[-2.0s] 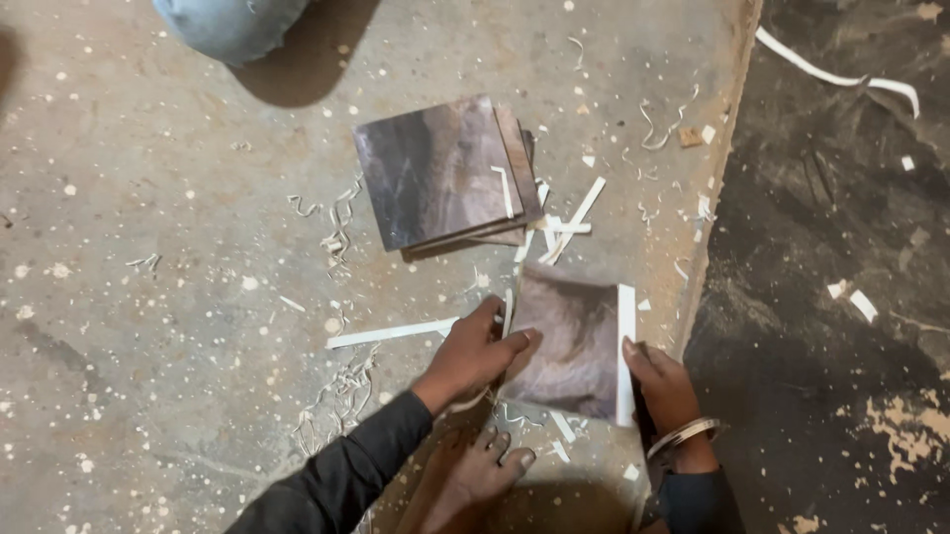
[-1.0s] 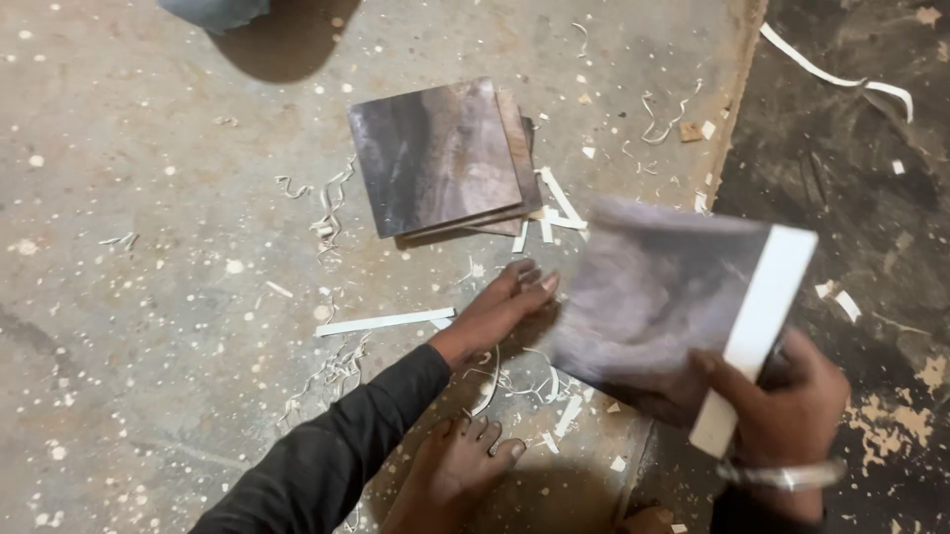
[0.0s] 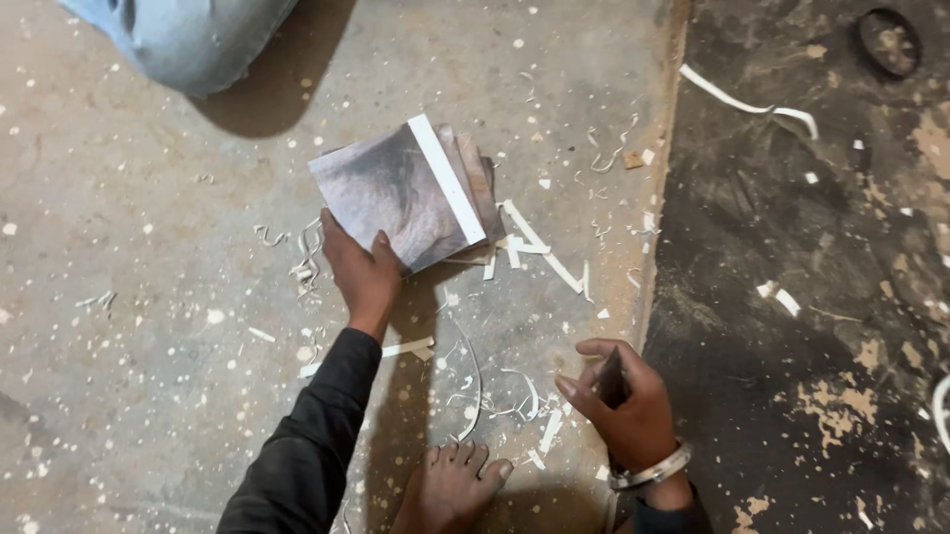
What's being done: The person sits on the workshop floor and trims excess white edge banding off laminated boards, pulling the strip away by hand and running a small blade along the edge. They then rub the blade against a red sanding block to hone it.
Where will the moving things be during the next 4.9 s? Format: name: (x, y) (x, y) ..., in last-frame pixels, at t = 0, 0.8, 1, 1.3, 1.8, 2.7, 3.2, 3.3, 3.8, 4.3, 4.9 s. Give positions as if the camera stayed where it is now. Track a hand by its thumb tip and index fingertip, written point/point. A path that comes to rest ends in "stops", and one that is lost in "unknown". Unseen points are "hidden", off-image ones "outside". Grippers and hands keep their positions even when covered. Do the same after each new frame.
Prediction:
square laminated board with white edge band: (396, 196) (418, 186) stops
flat slotted metal blade: (610, 378) (584, 403) (591, 415) (629, 402) (626, 391) (564, 370) (564, 376) (576, 348) (586, 354) (523, 392) (527, 378)
left hand: (384, 241)/(324, 216) (388, 226)/(346, 199) (380, 235)/(339, 219) (460, 319)/(442, 299) (603, 395)/(634, 387) (568, 318)/(568, 394) (562, 343)/(560, 396) (581, 348)/(584, 379) (577, 376)/(588, 382) (522, 386)/(528, 424) (522, 384)/(518, 391)
right hand: (564, 384)/(582, 355) (536, 417)/(554, 363) (540, 424)/(564, 362) (577, 401)/(606, 367) (586, 390)/(629, 351) (625, 360)/(648, 319) (604, 368)/(612, 337) (609, 349)/(592, 326) (586, 377)/(588, 350) (701, 432)/(700, 419) (565, 434)/(569, 400)

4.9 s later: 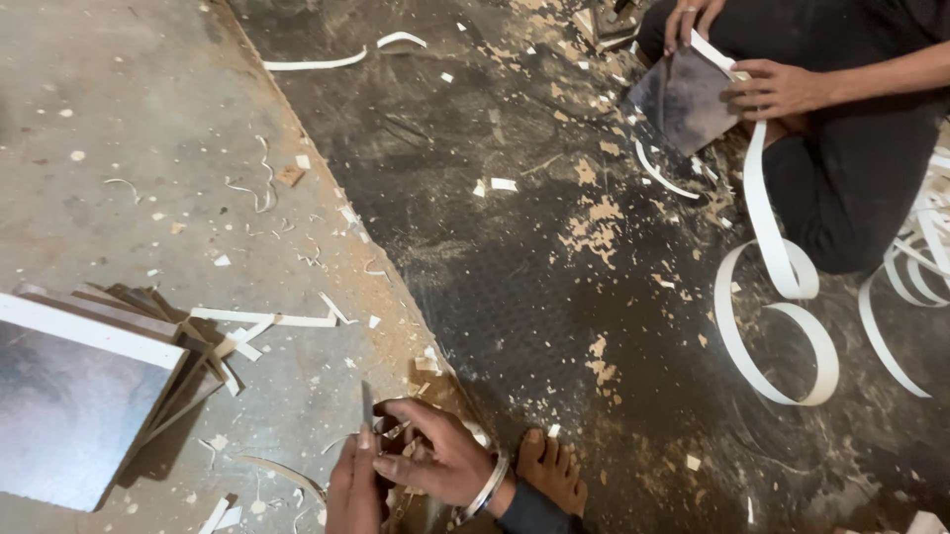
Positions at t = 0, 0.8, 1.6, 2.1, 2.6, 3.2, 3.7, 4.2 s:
flat slotted metal blade: (368, 418) (387, 362) (464, 357) (433, 391) (417, 428) (422, 419) (411, 415) (408, 392)
left hand: (362, 432)/(376, 433) (374, 390)/(380, 378) (451, 425)/(438, 317) (402, 454)/(393, 400) (389, 533)/(371, 450) (394, 508)/(384, 434) (387, 488)/(390, 427) (391, 440)/(400, 403)
right hand: (383, 465)/(380, 424) (390, 374)/(409, 348) (488, 353)/(459, 324) (439, 389)/(406, 362) (436, 413)/(391, 370) (435, 411)/(388, 366) (430, 405)/(382, 360) (427, 395)/(376, 348)

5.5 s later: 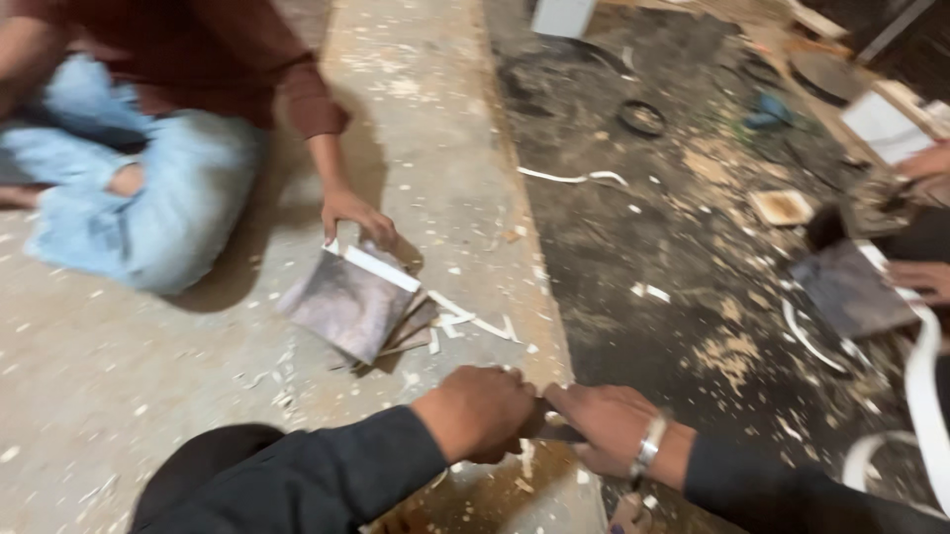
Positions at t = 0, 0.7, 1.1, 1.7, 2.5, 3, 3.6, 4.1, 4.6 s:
flat slotted metal blade: (549, 420) (547, 424) (552, 432) (597, 407) (559, 419) (536, 413) (601, 405) (606, 419) (607, 419)
left hand: (512, 454)/(522, 420) (515, 427)/(513, 409) (498, 427)/(504, 432) (466, 380)/(472, 384) (490, 447)/(485, 384) (484, 421)/(460, 413) (484, 419)/(466, 388) (498, 430)/(485, 385) (497, 449)/(492, 407)
right hand: (581, 449)/(556, 402) (588, 453)/(567, 415) (575, 452)/(568, 439) (622, 427)/(625, 416) (582, 402)/(577, 412) (580, 426)/(588, 424) (628, 401)/(640, 391) (617, 414)/(629, 405) (618, 419)/(630, 409)

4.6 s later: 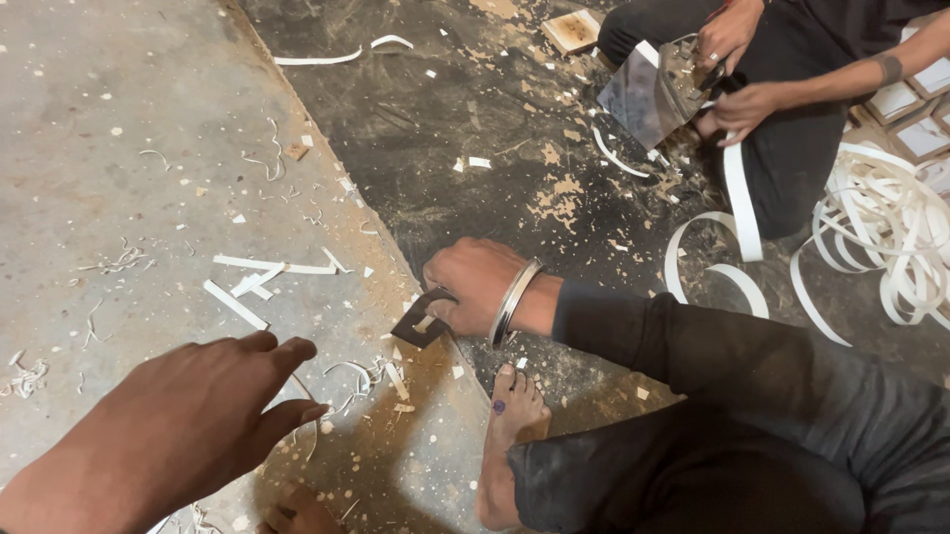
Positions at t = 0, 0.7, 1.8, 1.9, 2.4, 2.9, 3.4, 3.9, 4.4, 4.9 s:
flat slotted metal blade: (425, 317) (427, 325) (424, 328) (424, 328) (425, 330) (425, 329) (429, 331) (431, 326) (424, 309) (401, 281)
left hand: (300, 410)/(290, 363) (307, 409)/(289, 360) (299, 414)/(284, 361) (306, 408)/(288, 351) (298, 407)/(277, 356) (294, 416)/(281, 362) (305, 411)/(292, 356) (311, 402)/(300, 353) (343, 389)/(312, 363) (336, 365)/(323, 340)
right hand: (435, 313)/(445, 296) (435, 317)/(445, 301) (437, 322)/(442, 307) (440, 321)/(444, 308) (437, 322)/(445, 309) (438, 322)/(444, 305) (445, 322)/(449, 308) (448, 317)/(450, 301) (436, 300)/(450, 287) (439, 259)/(436, 254)

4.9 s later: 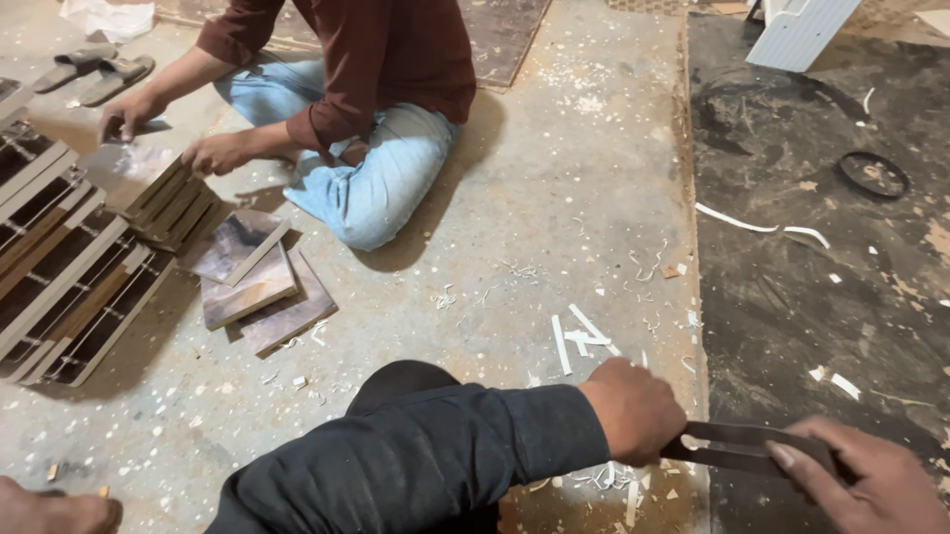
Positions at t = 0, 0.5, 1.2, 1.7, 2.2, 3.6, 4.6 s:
flat slotted metal blade: (742, 449) (756, 436) (715, 465) (710, 490) (720, 499) (724, 480) (716, 472)
left hand: (652, 467)/(651, 439) (664, 444)/(667, 405) (669, 447)/(680, 439) (692, 482)/(706, 471) (698, 491)/(708, 466) (658, 501)/(663, 450) (653, 479)/(660, 433)
right hand: (785, 460)/(782, 452) (800, 434)/(796, 431) (760, 485)/(774, 483) (727, 507)/(701, 468) (723, 510)/(698, 485) (728, 495)/(748, 485) (726, 490)/(741, 487)

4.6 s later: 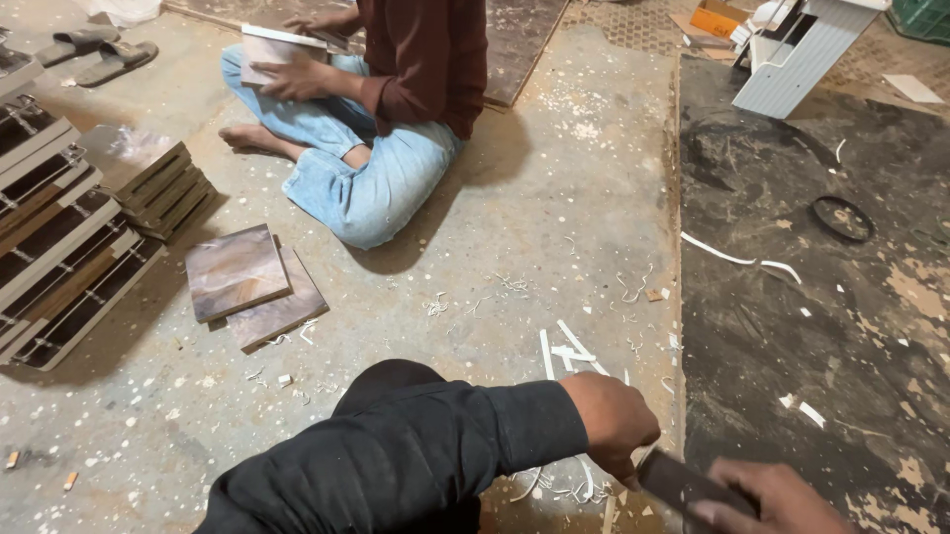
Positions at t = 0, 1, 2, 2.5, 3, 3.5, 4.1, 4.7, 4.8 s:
flat slotted metal blade: (690, 490) (704, 498) (716, 507) (718, 506) (713, 500) (715, 504) outside outside outside
left hand: (632, 493)/(639, 449) (634, 474)/(617, 436) (638, 487)/(626, 448) (642, 486)/(636, 449) (628, 496)/(622, 457) outside/(669, 492) outside outside outside
right hand: (698, 508)/(712, 506) (718, 523)/(731, 514) (724, 533)/(728, 519) (721, 532)/(727, 513) (723, 531)/(718, 498) outside/(726, 516) outside outside outside/(734, 516)

